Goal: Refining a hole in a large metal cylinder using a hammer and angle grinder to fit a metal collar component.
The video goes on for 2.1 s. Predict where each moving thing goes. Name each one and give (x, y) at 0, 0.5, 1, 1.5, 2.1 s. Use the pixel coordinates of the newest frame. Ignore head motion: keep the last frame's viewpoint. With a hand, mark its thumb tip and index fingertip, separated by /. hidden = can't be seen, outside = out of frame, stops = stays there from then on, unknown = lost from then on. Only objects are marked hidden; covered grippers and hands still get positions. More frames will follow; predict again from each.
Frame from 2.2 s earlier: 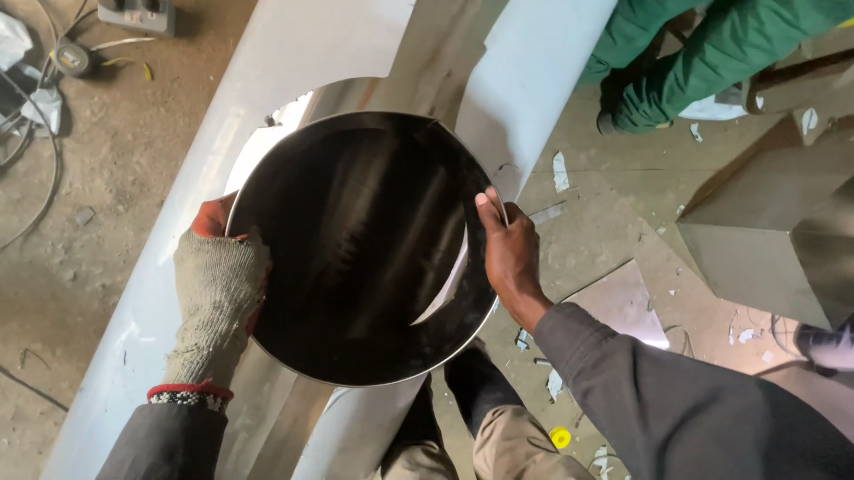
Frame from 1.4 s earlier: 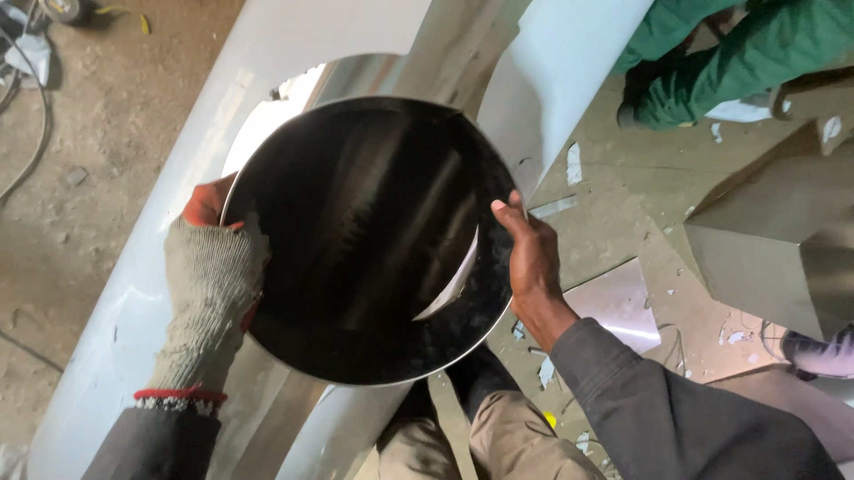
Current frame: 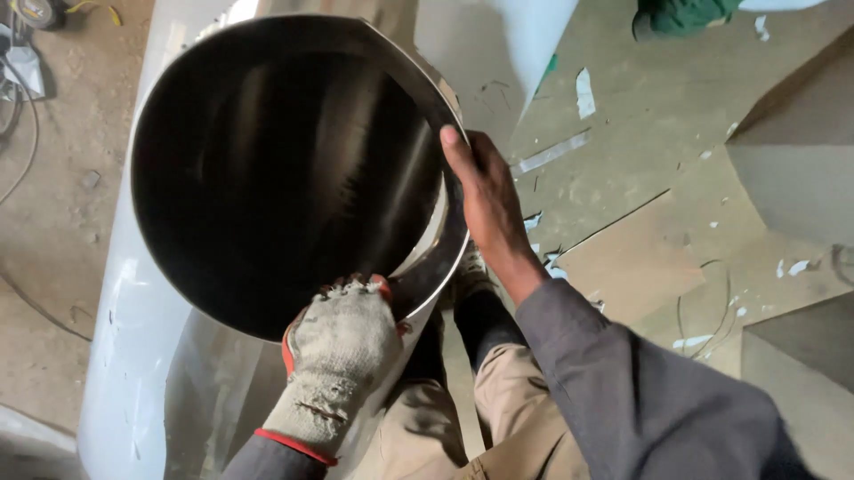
round steel collar ring: (302, 180) (321, 177) (369, 186) (350, 183) (377, 190)
left hand: (410, 348)/(387, 281) (419, 349)/(394, 277) (426, 338)/(411, 255) (369, 334)/(367, 255) (400, 354)/(410, 272)
right hand: (454, 142)/(450, 147) (426, 289)/(429, 279) (450, 303)/(444, 264) (442, 293)/(436, 257) (459, 303)/(454, 266)

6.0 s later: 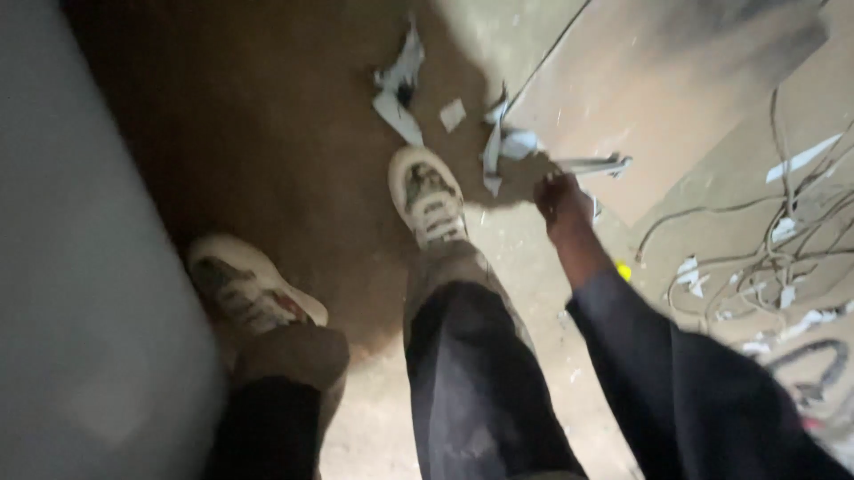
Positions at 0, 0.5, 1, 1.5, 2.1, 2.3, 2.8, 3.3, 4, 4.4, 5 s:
right hand: (562, 175)/(558, 181) (333, 333)/(295, 234) unknown

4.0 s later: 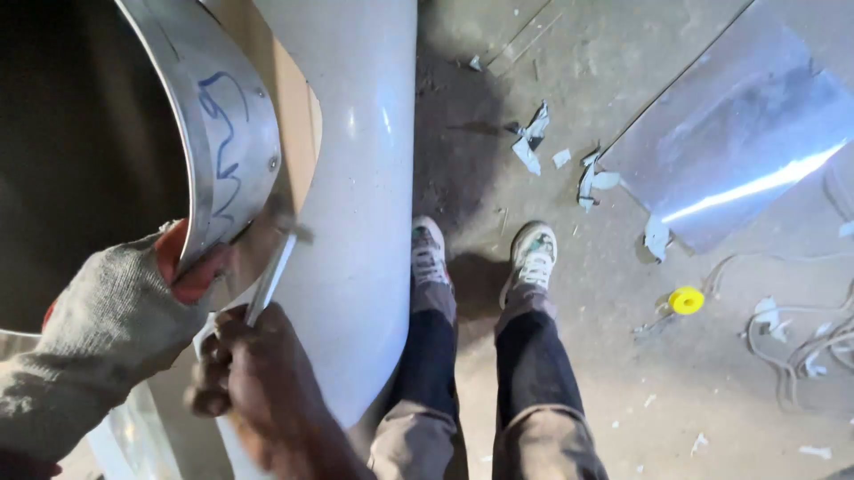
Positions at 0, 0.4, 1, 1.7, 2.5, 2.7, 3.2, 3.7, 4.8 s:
round steel collar ring: (131, 160) (131, 160) (139, 154) (123, 123) outside outside outside outside outside
small T-shaped steel hammer: (271, 280) (474, 257) (521, 273) (497, 219) outside outside outside outside outside
left hand: (222, 254)/(216, 236) (212, 252)/(204, 248) (216, 248)/(211, 243) (212, 250)/(207, 252) (181, 249)/(191, 199) (150, 247)/(139, 203) outside outside outside
right hand: (213, 322)/(234, 336) (426, 268)/(432, 274) (352, 281)/(359, 267) (443, 261)/(439, 230) outside/(156, 1) outside outside outside outside

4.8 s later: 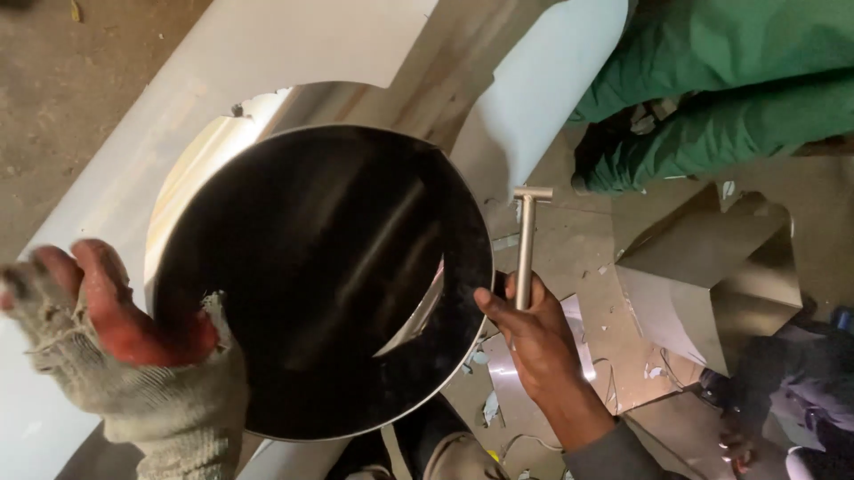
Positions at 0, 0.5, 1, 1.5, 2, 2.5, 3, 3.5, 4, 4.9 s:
round steel collar ring: (323, 280) (315, 261) (321, 264) (312, 262) (326, 270) (331, 276) (322, 263) (323, 254) stops
small T-shaped steel hammer: (526, 256) (566, 273) (514, 276) (479, 295) (545, 301) (562, 300) (501, 301) (496, 302) (460, 364) (555, 283)
left hand: (190, 266)/(116, 294) (465, 387)/(431, 339) (480, 387)/(432, 346) (457, 392)/(437, 360) (468, 391)/(434, 355) (224, 266)/(239, 259) (189, 280)/(209, 247) (212, 241)/(219, 245) (193, 267)/(216, 235) (195, 286)/(210, 240)
right hand: (483, 295)/(515, 295) (551, 304)/(532, 325) (536, 308)/(527, 321) (498, 329)/(508, 335) (552, 338)/(541, 358) (574, 359)/(558, 376) (524, 348)/(524, 366) (499, 345)/(512, 336) (478, 402)/(481, 376) (510, 312)/(512, 311)

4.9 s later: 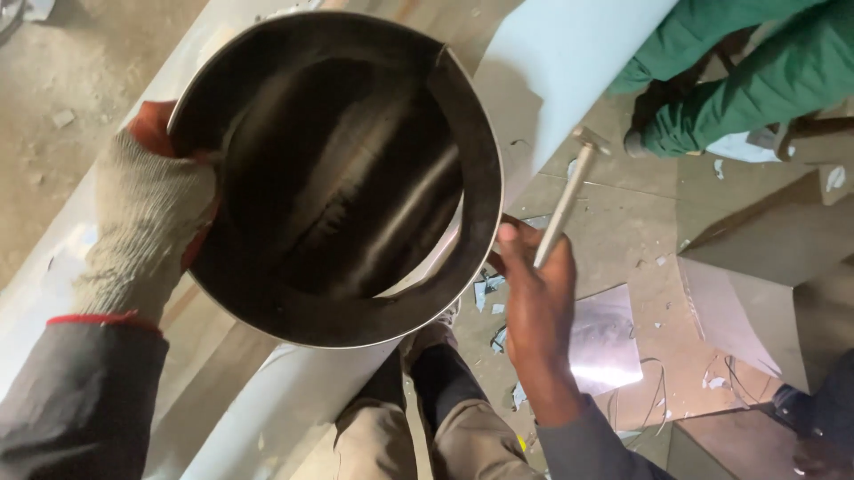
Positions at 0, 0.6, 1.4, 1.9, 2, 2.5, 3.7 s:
round steel collar ring: (336, 179) (451, 287) (606, 398) (586, 392) (569, 371) (543, 365) (549, 363)
small T-shaped steel hammer: (564, 203) (677, 346) outside outside (679, 466) (646, 459) (633, 448)
left hand: (192, 167)/(212, 129) (286, 337)/(215, 311) (410, 389)/(405, 348) (388, 431)/(380, 379) (353, 423)/(331, 376) (264, 408)/(182, 363) (265, 418)/(235, 375)
right hand: (509, 229)/(516, 236) (594, 376)/(619, 386) outside outside outside (610, 460)/(595, 458) (613, 445)/(601, 441)

